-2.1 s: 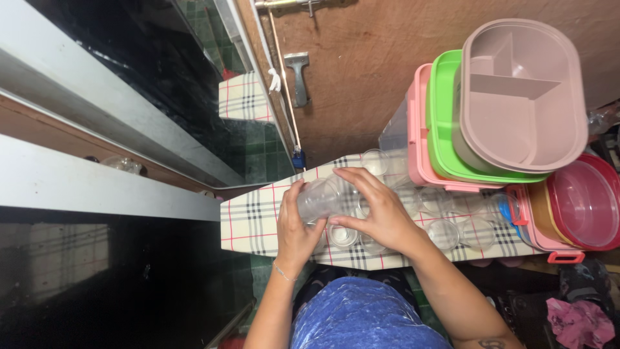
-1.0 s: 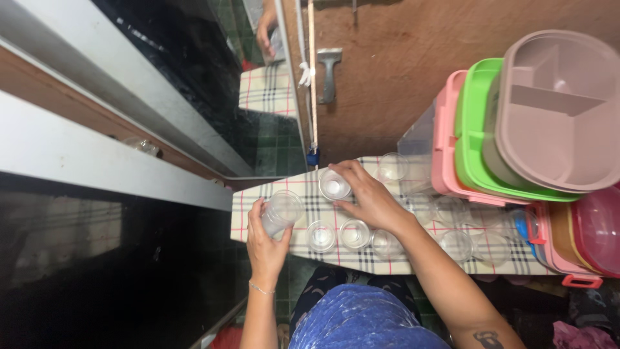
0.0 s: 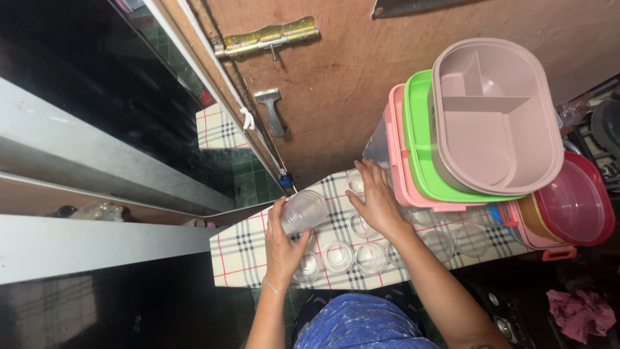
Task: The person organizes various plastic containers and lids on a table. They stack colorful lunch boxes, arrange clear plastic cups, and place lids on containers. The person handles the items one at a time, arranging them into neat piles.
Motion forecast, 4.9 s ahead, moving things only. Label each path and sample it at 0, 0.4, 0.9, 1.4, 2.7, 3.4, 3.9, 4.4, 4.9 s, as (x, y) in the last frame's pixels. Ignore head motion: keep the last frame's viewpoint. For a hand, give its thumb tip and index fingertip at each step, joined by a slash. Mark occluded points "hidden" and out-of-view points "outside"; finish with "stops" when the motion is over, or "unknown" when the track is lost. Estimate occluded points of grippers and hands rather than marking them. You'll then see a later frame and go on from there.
stack of clear plastic cups: (303, 211) (301, 209) (296, 213) (335, 247) (292, 251) (268, 267) (254, 269) (307, 253) (293, 245)
clear plastic cup: (359, 181) (353, 184) (324, 201) hidden hidden hidden hidden hidden hidden
clear plastic cup: (364, 225) (364, 225) hidden hidden (334, 260) hidden hidden hidden hidden
clear plastic cup: (307, 266) (307, 266) (307, 266) (307, 266) (307, 266) (307, 266) (306, 263) (322, 251) hidden
left hand: (310, 229)/(283, 197) (308, 226)/(280, 194) (299, 231)/(279, 201) (332, 264)/(315, 230) (288, 269)/(268, 243) (276, 283)/(247, 258) (265, 281)/(232, 264) (301, 263)/(282, 234) (298, 260)/(270, 233)
right hand: (349, 193)/(359, 162) (347, 193)/(347, 165) (335, 216)/(336, 181) (345, 260)/(347, 214) (336, 282)/(349, 234) (299, 291)/(303, 226) (300, 280)/(290, 246) (323, 280)/(326, 231) (341, 284)/(333, 237)

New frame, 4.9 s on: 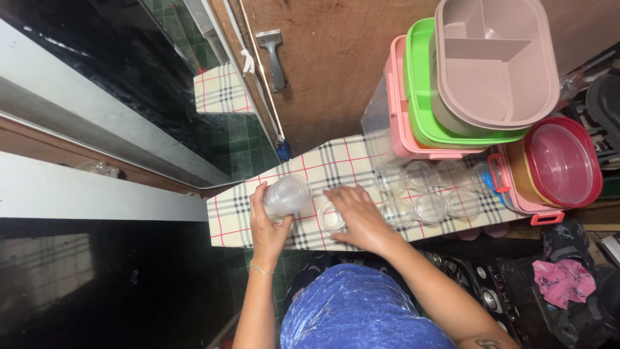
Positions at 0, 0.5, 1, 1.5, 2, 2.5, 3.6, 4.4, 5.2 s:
stack of clear plastic cups: (287, 197) (277, 200) (324, 198) (305, 202) (300, 203) (340, 214) (323, 206) (333, 204) (322, 204)
clear plastic cup: (332, 217) (332, 191) (343, 198) hidden hidden hidden hidden hidden hidden
clear plastic cup: hidden hidden hidden (360, 220) (350, 212) (368, 217) hidden hidden hidden
clear plastic cup: (397, 213) (397, 213) (397, 213) (397, 213) (397, 213) (397, 213) (397, 213) (397, 213) (373, 203)
clear plastic cup: (389, 178) (389, 178) (389, 178) (389, 178) (389, 178) (389, 178) (378, 183) hidden hidden
left hand: (291, 212)/(265, 182) (279, 217)/(256, 188) (320, 216)/(302, 181) (309, 218)/(287, 187) (301, 220)/(283, 189) (331, 233)/(320, 196) (317, 224)/(303, 190) (327, 223)/(310, 186) (309, 220)/(303, 186)
right hand: (333, 236)/(327, 189) (330, 208)/(335, 166) (327, 221)/(334, 170) (364, 244)/(348, 191) (349, 232)/(354, 190) (349, 238)/(361, 189) (368, 190)/(397, 167) (354, 241)/(359, 182) (379, 225)/(382, 185)

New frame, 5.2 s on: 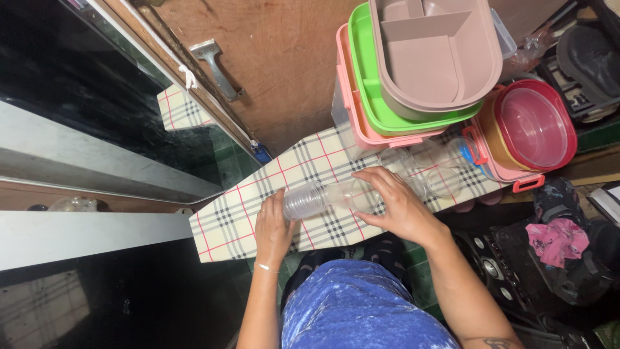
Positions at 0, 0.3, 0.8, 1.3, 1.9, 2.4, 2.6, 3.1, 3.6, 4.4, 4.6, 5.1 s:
stack of clear plastic cups: (304, 202) (323, 205) (344, 205) (347, 203) (367, 203) (401, 195) (402, 195) (404, 191) (430, 186) (434, 188) (434, 183) (456, 179)
clear plastic cup: (415, 187) (415, 187) (417, 188) (419, 189) (431, 190) hidden hidden hidden hidden hidden hidden hidden
clear plastic cup: (443, 181) (443, 181) (443, 181) hidden hidden hidden (454, 174) (463, 173) (523, 161) hidden hidden hidden
clear plastic cup: (455, 151) (455, 151) (455, 151) (455, 151) (455, 151) (455, 151) (455, 151) (455, 151) (455, 151) (457, 152) (469, 153) (506, 164)
left hand: (295, 220)/(281, 187) (310, 222)/(298, 189) (336, 224)/(322, 189) (338, 225)/(324, 189) (353, 226)/(342, 190) (397, 216)/(379, 181) (402, 214)/(381, 181) (402, 210)/(383, 177) (425, 207)/(410, 170) (428, 209)/(411, 172) (424, 205)/(410, 168) (444, 201)/(432, 164)
right hand: (359, 215)/(355, 174) (350, 224)/(346, 179) (375, 213)/(381, 167) (408, 208)/(420, 174) (419, 213)/(434, 172) (448, 191)/(459, 153) (448, 189)/(459, 156) (458, 189)/(473, 147) (525, 180)/(553, 127) (470, 166)/(476, 132) (480, 163)/(492, 132) (522, 183)/(528, 133)

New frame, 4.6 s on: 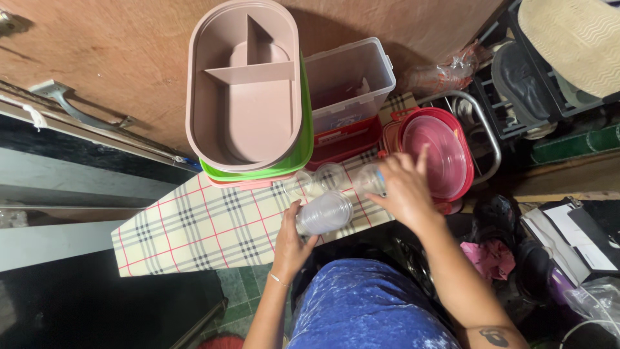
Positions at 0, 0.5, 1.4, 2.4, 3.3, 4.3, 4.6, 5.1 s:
stack of clear plastic cups: (324, 214) (343, 212) (303, 232) (282, 247) (228, 234) (199, 151) (199, 139) (200, 134)
clear plastic cup: (299, 183) (299, 183) (299, 183) (300, 193) (277, 220) hidden hidden hidden
clear plastic cup: (370, 180) (377, 202) hidden hidden hidden hidden hidden hidden
left hand: (316, 236)/(296, 200) (333, 233)/(315, 197) (301, 254)/(275, 224) (288, 268)/(254, 246) (224, 255)/(199, 224) (220, 171)/(198, 151) (219, 161)/(198, 141) (225, 159)/(190, 134)
right hand: (367, 195)/(379, 164) (371, 229)/(375, 178) (341, 200)/(339, 160) (300, 215)/(307, 174) (263, 248)/(267, 208) (209, 193)/(225, 160) (213, 183)/(230, 152) (215, 190)/(226, 160)

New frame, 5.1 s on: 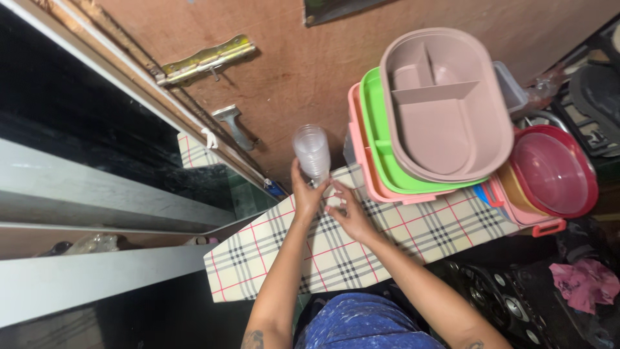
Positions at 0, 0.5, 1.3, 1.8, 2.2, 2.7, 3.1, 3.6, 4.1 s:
stack of clear plastic cups: (313, 155) (320, 145) stops
clear oval lid: (550, 172) (550, 172) (550, 172) (542, 182) (568, 170) (481, 215) (420, 233) (432, 228) (428, 225)
left hand: (330, 179)/(298, 156) (315, 199)/(280, 180) (553, 210)/(555, 184) (541, 194)/(529, 167) (550, 191)/(534, 162) (481, 220)/(468, 199) (418, 243)/(406, 228) (438, 238)/(418, 217) (502, 222)/(492, 197)
right hand: (326, 209)/(335, 180) (390, 239)/(386, 235) (602, 185)/(606, 178) (563, 175)/(577, 155) (602, 157)/(617, 158) (527, 207)/(537, 204) (443, 221)/(445, 213) (508, 216)/(514, 202) (589, 184)/(606, 173)

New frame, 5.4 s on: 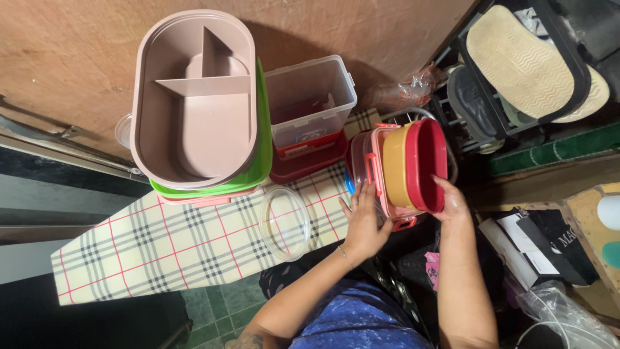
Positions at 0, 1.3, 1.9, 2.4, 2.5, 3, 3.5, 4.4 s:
stack of red and yellow containers with pink clip lids: (405, 169) (405, 176) (413, 177) (413, 184) (404, 179) (413, 179) (406, 184) (397, 186)
blue plastic lid: (350, 181) (350, 181) (350, 181) (350, 181) (350, 181) (366, 162) (362, 173) (349, 180)
left hand: (391, 219)/(370, 183) (384, 208)/(355, 182) (404, 213)/(379, 184) (401, 215)/(388, 193) (389, 206)/(377, 193) (401, 207)/(374, 179) (353, 183)/(344, 174) (344, 196)/(335, 191)
right hand: (434, 174)/(421, 170) (433, 183)/(423, 177) (441, 186)/(427, 179) (444, 185)/(429, 175) (432, 179)/(418, 175) (441, 181)/(424, 172) (435, 182)/(420, 179) (428, 185)/(416, 182)

